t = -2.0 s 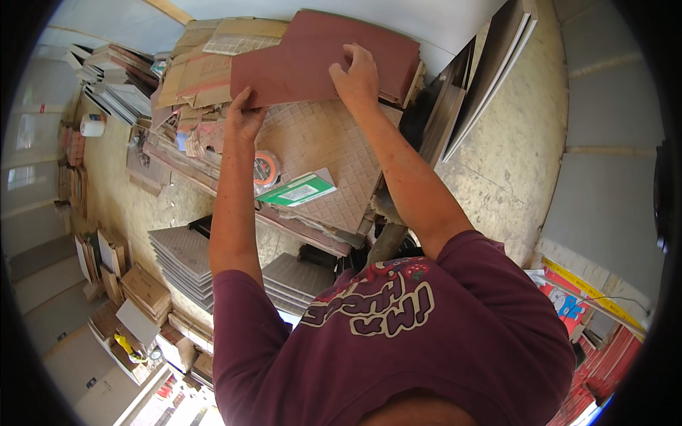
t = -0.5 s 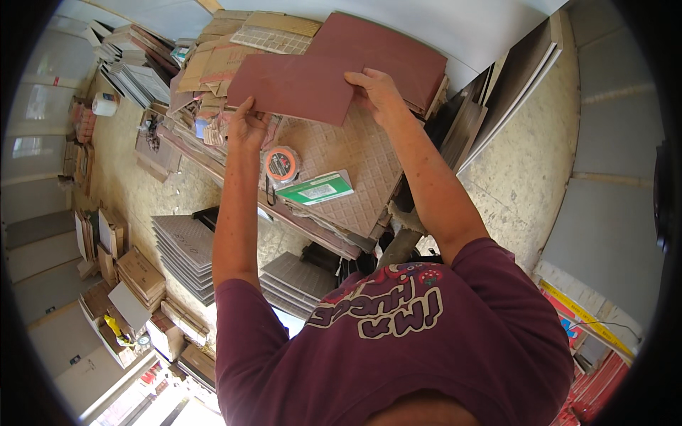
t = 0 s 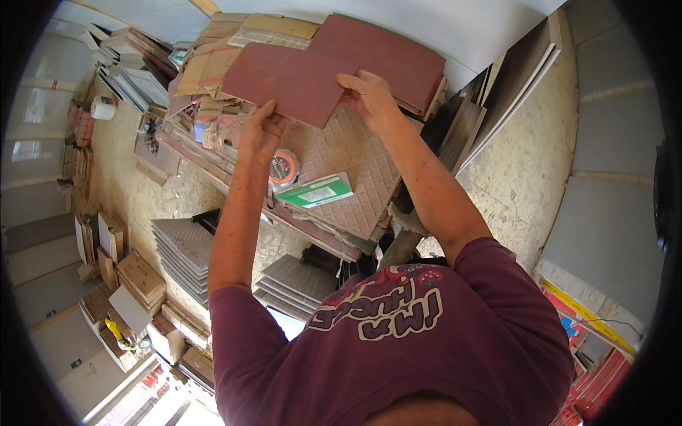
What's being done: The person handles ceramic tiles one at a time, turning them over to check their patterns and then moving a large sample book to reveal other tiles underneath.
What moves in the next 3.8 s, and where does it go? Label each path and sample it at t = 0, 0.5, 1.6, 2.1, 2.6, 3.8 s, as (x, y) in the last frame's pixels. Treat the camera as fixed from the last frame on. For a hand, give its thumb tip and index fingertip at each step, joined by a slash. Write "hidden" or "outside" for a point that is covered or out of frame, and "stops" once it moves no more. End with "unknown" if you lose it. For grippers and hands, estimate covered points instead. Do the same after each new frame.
reddish-brown ceramic tile: (286, 82) (243, 49) (276, 25) (279, 26) (295, 23) (295, 23)
left hand: (270, 102)/(272, 91) (223, 75)/(222, 69) (262, 35)/(263, 37) (257, 37)/(256, 38) (262, 44)/(262, 44) (310, 65)/(307, 63)
right hand: (342, 74)/(336, 73) (340, 74)/(328, 78) (336, 79)/(325, 83) (336, 79)/(324, 84) (334, 80)/(322, 84) (403, 68)/(431, 61)

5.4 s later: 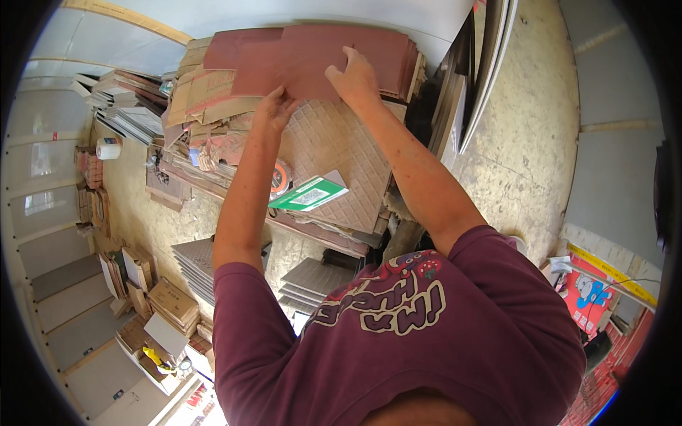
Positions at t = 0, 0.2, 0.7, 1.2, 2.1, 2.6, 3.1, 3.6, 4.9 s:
reddish-brown ceramic tile: (292, 70) (278, 74) (243, 88) (229, 83) (232, 66) (235, 62) (242, 55) (241, 52) (238, 47)
reddish-brown ceramic tile: (360, 45) (360, 45) (360, 45) (360, 45) (360, 45) (360, 45) (360, 45) (360, 45) (314, 53)
left hand: (281, 85)/(283, 83) (268, 89)/(269, 86) (224, 100)/(224, 96) (210, 96)/(209, 93) (216, 86)/(218, 83) (224, 73)/(226, 81) (228, 60)/(231, 67) (223, 54)/(224, 69) (285, 63)/(282, 57)
right hand: (333, 67)/(352, 48) (326, 69)/(342, 52) (325, 72)/(337, 56) (325, 75)/(336, 58) (318, 80)/(331, 60) (313, 89)/(322, 67) (313, 90)/(324, 67) (311, 91)/(321, 68) (373, 56)/(400, 40)

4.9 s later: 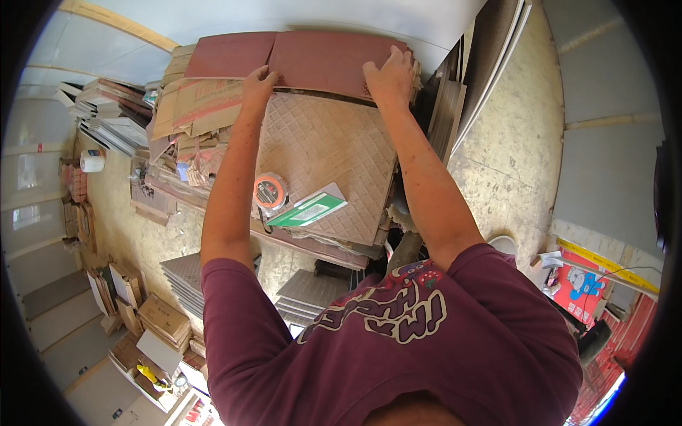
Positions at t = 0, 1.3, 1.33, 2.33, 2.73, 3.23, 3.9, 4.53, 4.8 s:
reddish-brown ceramic tile: (336, 63) (300, 76) (300, 76) (253, 105) (223, 102) (209, 94) (207, 86) (213, 83) (213, 79)
left hand: (277, 71)/(274, 65) (242, 90)/(243, 91) (240, 91)/(241, 91) (200, 125)/(201, 123) (187, 118)/(187, 117) (184, 111)/(184, 104) (191, 100)/(182, 92) (201, 93)/(200, 92) (197, 89)/(198, 88)
right hand: (371, 65)/(398, 48) (353, 71)/(369, 52) (353, 70)/(369, 52) (308, 101)/(305, 95) (267, 98)/(266, 94) (246, 88)/(249, 86) (248, 84)/(250, 81) (242, 103)/(249, 100) (241, 96)/(248, 94)

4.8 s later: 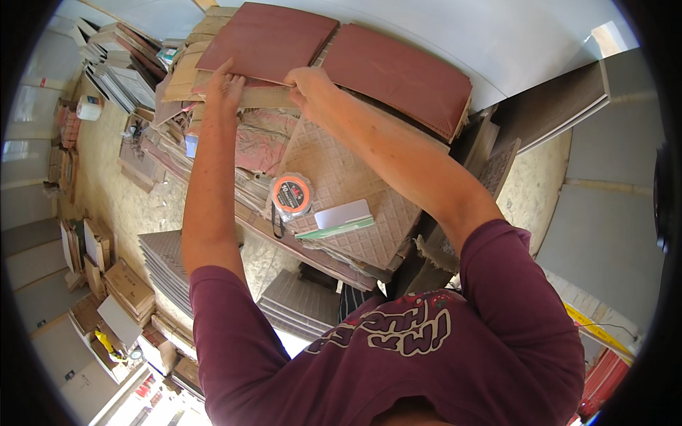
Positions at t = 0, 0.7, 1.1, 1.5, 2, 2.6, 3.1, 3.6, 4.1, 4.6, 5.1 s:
reddish-brown ceramic tile: (261, 49) (266, 47) (268, 45) (268, 45) (268, 43) (270, 41) (270, 40) (270, 37) stops
left hand: (232, 56)/(231, 55) (241, 62)/(242, 64) (246, 61)/(243, 65) (248, 63)/(248, 65) (248, 66)/(245, 65) (251, 68)/(243, 66) (254, 70)/(246, 65) (262, 73)/(253, 58) (269, 67)/(252, 55) (271, 70)/(248, 60) (273, 66)/(246, 59)
right hand: (285, 79)/(292, 78) (285, 84)/(291, 84) (284, 86)/(288, 84) (286, 89)/(288, 86) (285, 75)/(287, 53) (286, 70)/(291, 51) stops

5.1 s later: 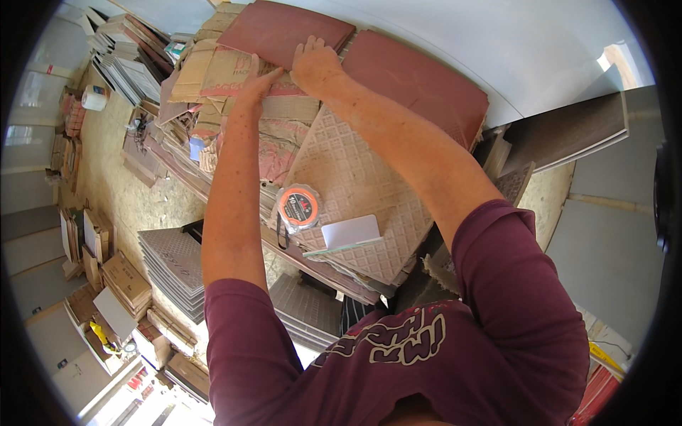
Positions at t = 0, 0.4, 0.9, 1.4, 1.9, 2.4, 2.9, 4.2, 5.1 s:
reddish-brown ceramic tile: (419, 85) (419, 85) (419, 85) (419, 85) (419, 85) (424, 91) (409, 92) (356, 77) (290, 72)
left hand: (284, 69)/(255, 60) (286, 69)/(258, 60) (287, 70)/(261, 60) (292, 73)/(274, 61) (300, 75)/(289, 65) (339, 86)/(339, 85) (336, 86)/(338, 88) (331, 84)/(331, 79) (262, 82)/(260, 77)
right hand: (296, 70)/(307, 53) (303, 57)/(309, 50) (309, 59)/(314, 46) (321, 65)/(322, 39) (415, 72)/(424, 48) (427, 80)/(437, 61) (417, 86)/(426, 73) (377, 114)/(382, 74) (359, 124)/(353, 97)

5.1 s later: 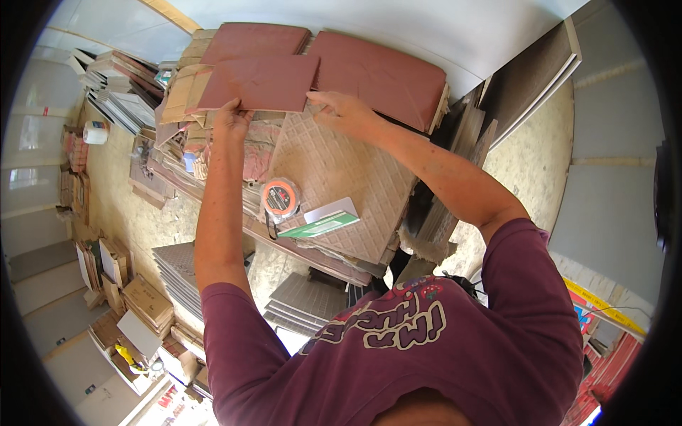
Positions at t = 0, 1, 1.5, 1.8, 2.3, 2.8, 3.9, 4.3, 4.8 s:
reddish-brown ceramic tile: (259, 83) (247, 74) (249, 55) (250, 53) (250, 50) stops
reddish-brown ceramic tile: (378, 76) (378, 76) (378, 76) (378, 76) (378, 76) (378, 76) (378, 76) (368, 73) (356, 82)
left hand: (238, 96)/(237, 92) (251, 98)/(250, 95) (250, 78)/(251, 76) (251, 82)/(245, 78) (244, 70)/(242, 69) (246, 62)/(242, 58) (299, 90)/(287, 79) (304, 89)/(297, 77) (304, 93)/(295, 83)
right hand: (318, 117)/(312, 94) (282, 103)/(281, 103) (281, 105)/(278, 82) (282, 98)/(277, 76) (287, 89)/(282, 69) (285, 87)/(281, 66) (355, 78)/(367, 49) (361, 72)/(372, 45) (350, 84)/(356, 54)

